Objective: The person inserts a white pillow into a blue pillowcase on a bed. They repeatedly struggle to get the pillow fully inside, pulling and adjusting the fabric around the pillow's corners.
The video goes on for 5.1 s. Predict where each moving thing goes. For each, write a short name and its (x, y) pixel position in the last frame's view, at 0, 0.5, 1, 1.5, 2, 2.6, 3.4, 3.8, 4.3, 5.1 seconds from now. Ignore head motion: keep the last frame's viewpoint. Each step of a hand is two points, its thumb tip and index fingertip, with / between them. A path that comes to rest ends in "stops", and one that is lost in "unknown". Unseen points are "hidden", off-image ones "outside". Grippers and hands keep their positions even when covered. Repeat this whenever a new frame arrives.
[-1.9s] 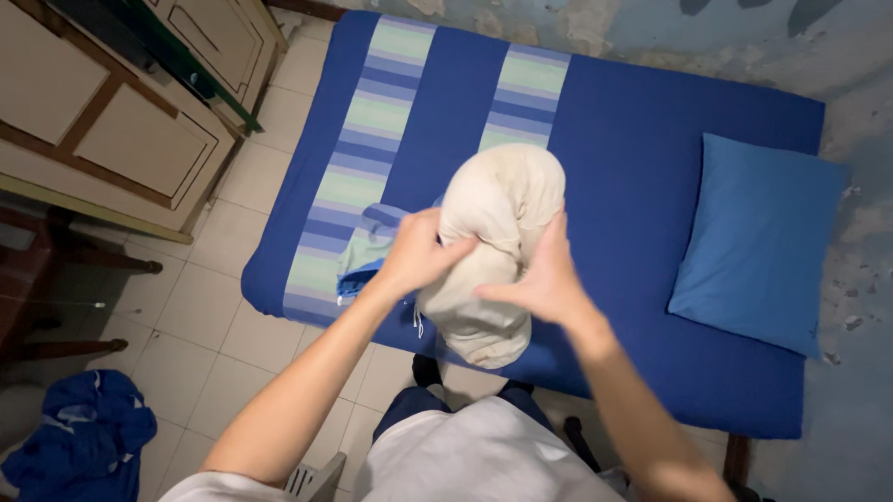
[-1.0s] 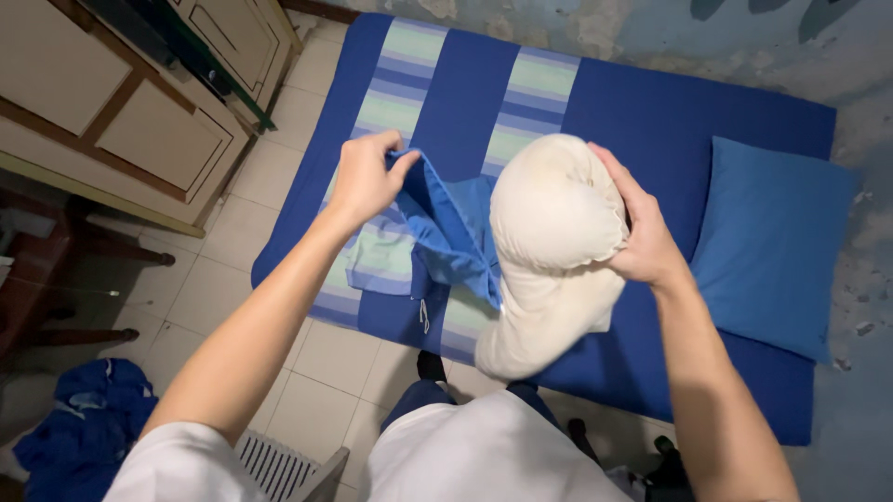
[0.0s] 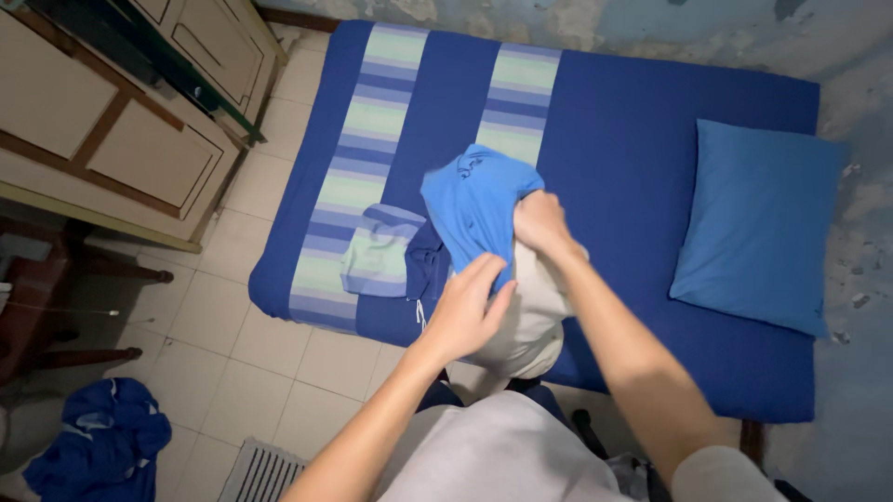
white bolster pillow: (530, 314) (494, 308) (502, 293) (503, 274) (495, 272) (493, 283) (493, 294) (483, 304) (473, 297) (431, 270)
blue embroidered pillowcase: (474, 202) (460, 171) (473, 186) (484, 171) (485, 168) (479, 171) (495, 185) (488, 209) (504, 216) (496, 154)
left hand: (506, 281)/(499, 264) (490, 197)/(490, 186) (445, 244)/(445, 228) (453, 243)/(442, 218) (439, 240)/(435, 212) (496, 224)/(485, 234) (500, 231)/(505, 217) (455, 228)/(484, 224) (449, 245)/(437, 206) (512, 224)/(504, 195)
right hand: (500, 196)/(522, 184) (468, 231)/(496, 191) (485, 214)/(504, 194) (535, 190)/(548, 180) (563, 178)/(561, 167) (516, 212)/(514, 205) (553, 220)/(576, 215) (497, 215)/(513, 165) (529, 223)/(543, 173) (536, 176)/(523, 161)

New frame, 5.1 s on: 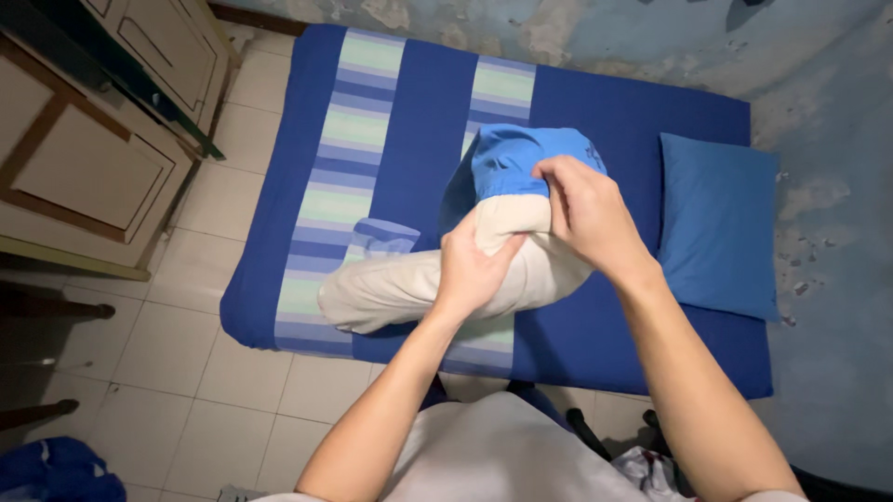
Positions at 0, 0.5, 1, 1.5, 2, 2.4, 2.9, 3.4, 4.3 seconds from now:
white bolster pillow: (446, 279) (479, 324) (521, 290) (486, 268) (492, 299) (500, 268) (518, 275) (494, 272) (489, 275)
blue embroidered pillowcase: (519, 162) (542, 190) (529, 173) (499, 164) (511, 186) (526, 178) (643, 277) (621, 306) (617, 319)
left hand: (525, 229)/(515, 202) (470, 218)/(474, 223) (493, 196)/(499, 172) (404, 173)/(436, 157) (435, 199)/(439, 204) (453, 144)/(458, 124) (603, 232)/(612, 206) (592, 320)/(588, 320) (596, 305)/(590, 303)
right hand: (549, 182)/(536, 168) (467, 251)/(462, 241) (603, 213)/(603, 187) (605, 252)/(605, 222) (566, 239)/(572, 234) (567, 243)/(559, 231) (614, 330)/(618, 326) (594, 331)/(602, 331) (613, 290)/(610, 268)

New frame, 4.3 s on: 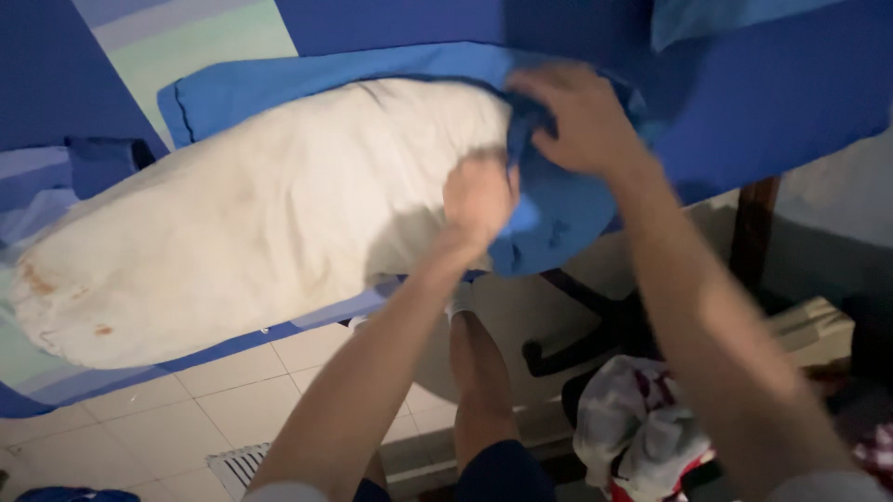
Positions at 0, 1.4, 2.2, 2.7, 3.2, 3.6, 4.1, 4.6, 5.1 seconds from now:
white bolster pillow: (272, 216) (251, 229) (305, 198) (318, 204) (318, 212) (316, 217) (322, 222) (292, 236) (261, 258)
blue embroidered pillowcase: (558, 202) (513, 104) (541, 92) (552, 190) (529, 256) (525, 268) (534, 281) (530, 275) (479, 82)
left hand: (514, 165)/(503, 159) (410, 200)/(392, 140) (458, 220)/(494, 156) (473, 218)/(493, 162) (481, 179)/(431, 117) (461, 170)/(460, 165) (468, 195)/(468, 185) (489, 204)/(477, 155) (448, 174)/(420, 177)
right hand: (536, 131)/(514, 80) (516, 203)/(570, 164) (525, 204)/(545, 185) (494, 233)/(506, 227) (550, 175)/(570, 167) (549, 152)/(556, 159) (526, 177)/(556, 142) (551, 169)/(549, 170) (435, 171)/(427, 158)

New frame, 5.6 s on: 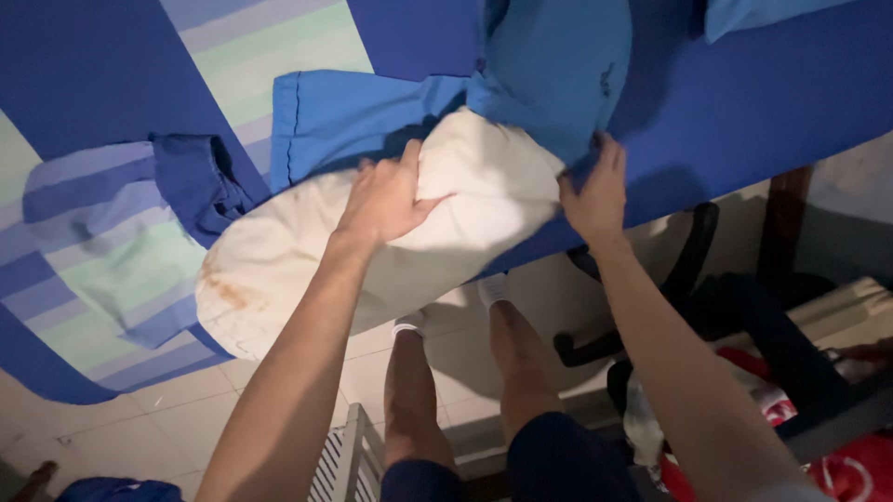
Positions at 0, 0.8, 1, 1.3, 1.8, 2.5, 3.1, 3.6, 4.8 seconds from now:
white bolster pillow: (391, 244) (443, 209) (463, 170) (436, 168) (456, 209) (466, 203) (465, 184) (160, 71) (227, 233)
blue embroidered pillowcase: (551, 70) (575, 70) (603, 38) (599, 39) (690, 153) (634, 107) (652, 166) outside (528, 155)
left hand: (452, 196)/(415, 142) (385, 142)/(381, 134) (417, 99)/(361, 74) (547, 120)/(486, 118) (560, 172)/(546, 167) (404, 244)/(340, 224) (390, 259)/(360, 222) (29, 223)/outside (369, 191)/(364, 188)
right hand: (566, 177)/(599, 129) (556, 214)/(559, 185) (616, 171)/(624, 130) (581, 147)/(585, 117) (600, 134)/(604, 145) (611, 126)/(669, 96) (625, 108)/(644, 66) (564, 142)/(620, 100) (684, 167)/(681, 166)

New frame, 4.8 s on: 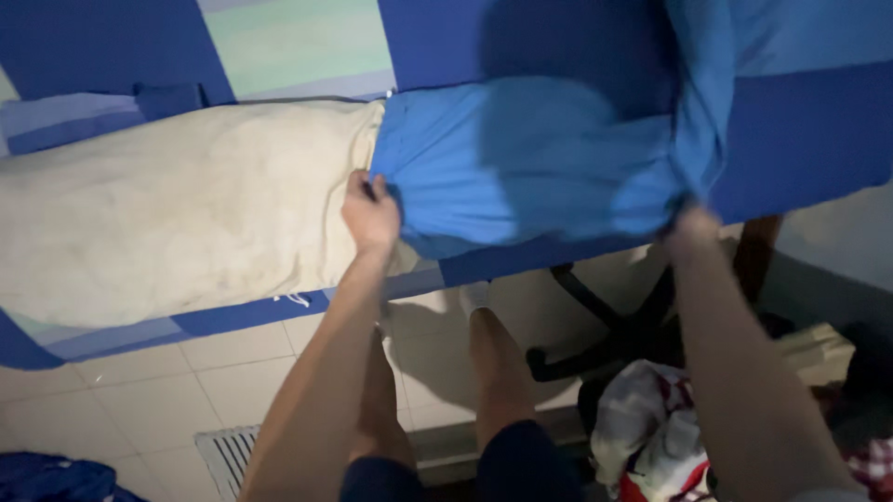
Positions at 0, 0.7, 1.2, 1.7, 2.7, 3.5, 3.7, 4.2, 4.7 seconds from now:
white bolster pillow: (223, 202) (250, 181) (243, 187) (321, 207) hidden hidden hidden hidden hidden
blue embroidered pillowcase: (544, 160) (542, 138) (536, 131) (453, 60) hidden hidden hidden hidden hidden
left hand: (379, 176)/(374, 173) (383, 168)/(377, 145) (411, 138)/(417, 94) (285, 59)/(294, 38) unknown
right hand: (692, 191)/(687, 189) (454, 231)/(481, 228) (477, 230)/(499, 221) (508, 217)/(518, 204) unknown

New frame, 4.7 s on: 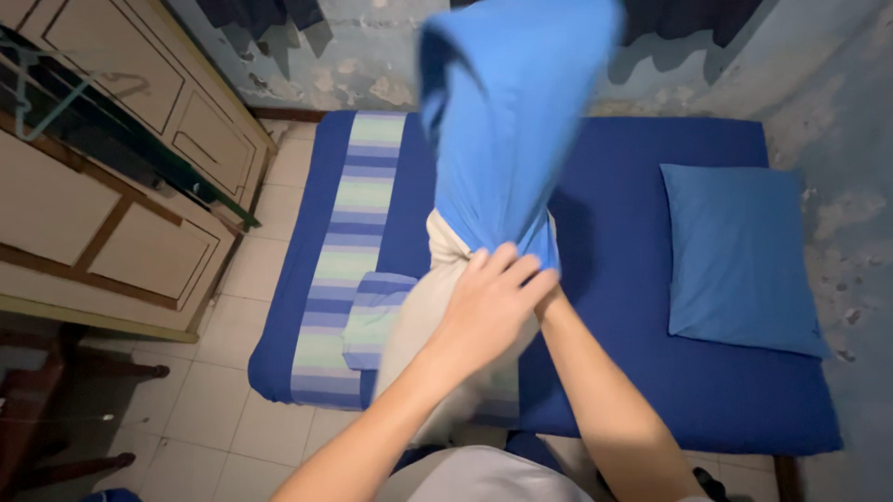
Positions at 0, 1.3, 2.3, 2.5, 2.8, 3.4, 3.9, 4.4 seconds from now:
white bolster pillow: (433, 328) (480, 388) (459, 392) (449, 399) (449, 403) (422, 394) (451, 326) (439, 299)
blue embroidered pillowcase: (509, 119) (455, 241) (390, 274) (427, 260) (465, 239) (467, 236) (394, 180) (417, 198)
left hand: (528, 297)/(549, 278) (458, 255)/(462, 242) (403, 302)/(413, 295) (408, 316)/(407, 312) (436, 306)/(410, 277) (409, 249)/(407, 256) (397, 214)/(408, 212) (369, 231)/(368, 218)
right hand: (484, 226)/(481, 206) (478, 304)/(481, 293) (463, 283)/(455, 272) (462, 275)/(465, 279) (465, 291)/(468, 273) (448, 319)/(440, 299) (497, 259)/(507, 256) (509, 199)/(506, 224)

